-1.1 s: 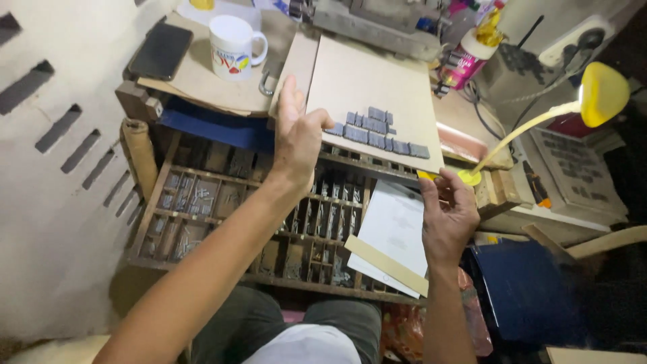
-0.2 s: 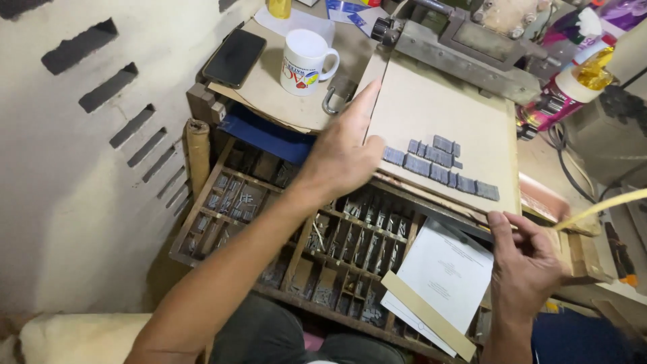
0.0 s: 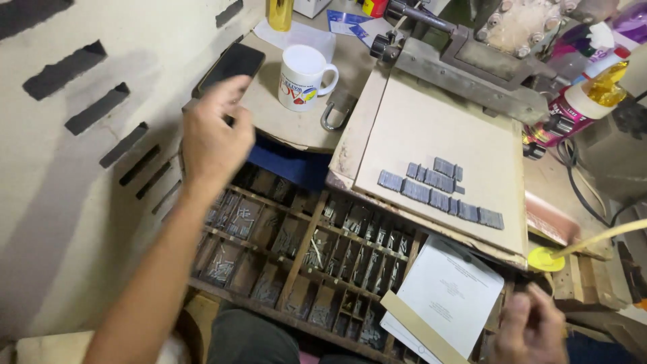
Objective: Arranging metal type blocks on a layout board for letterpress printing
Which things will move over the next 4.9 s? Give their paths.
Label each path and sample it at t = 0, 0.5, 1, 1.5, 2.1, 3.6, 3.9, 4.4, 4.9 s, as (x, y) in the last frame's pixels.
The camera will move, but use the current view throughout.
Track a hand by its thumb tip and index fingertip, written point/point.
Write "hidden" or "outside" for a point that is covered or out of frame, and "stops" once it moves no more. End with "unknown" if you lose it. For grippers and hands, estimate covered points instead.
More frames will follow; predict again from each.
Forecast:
left hand: (247, 110)/(253, 80) (259, 76)/(235, 53) (258, 80)/(238, 46) (252, 82)/(231, 45) (217, 254)/(217, 238) (382, 194)/(370, 155) (378, 197)/(363, 160) unknown

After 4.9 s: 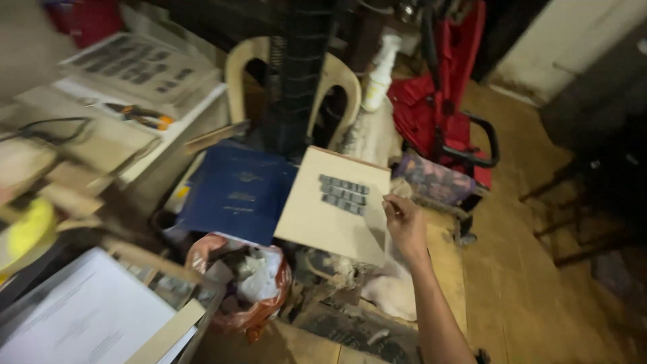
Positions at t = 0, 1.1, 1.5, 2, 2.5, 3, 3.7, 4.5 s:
blue book cover with gold lettering: (241, 192) (241, 192) (241, 192) (241, 192) (241, 192) (241, 192) (249, 192) (258, 182)
left hand: (141, 308)/(137, 287) (316, 202)/(330, 181) (321, 198)/(331, 174) (314, 209)/(328, 183) (323, 212)/(330, 179) (321, 218)/(330, 196) (228, 232)/(207, 228) (211, 214)/(195, 207)
right hand: (383, 203)/(382, 199) (383, 207)/(377, 188) (386, 204)/(384, 180) (385, 212)/(383, 203) (371, 202)/(373, 197) (372, 221)/(373, 215) (295, 174)/(294, 167) (209, 148)/(211, 149)

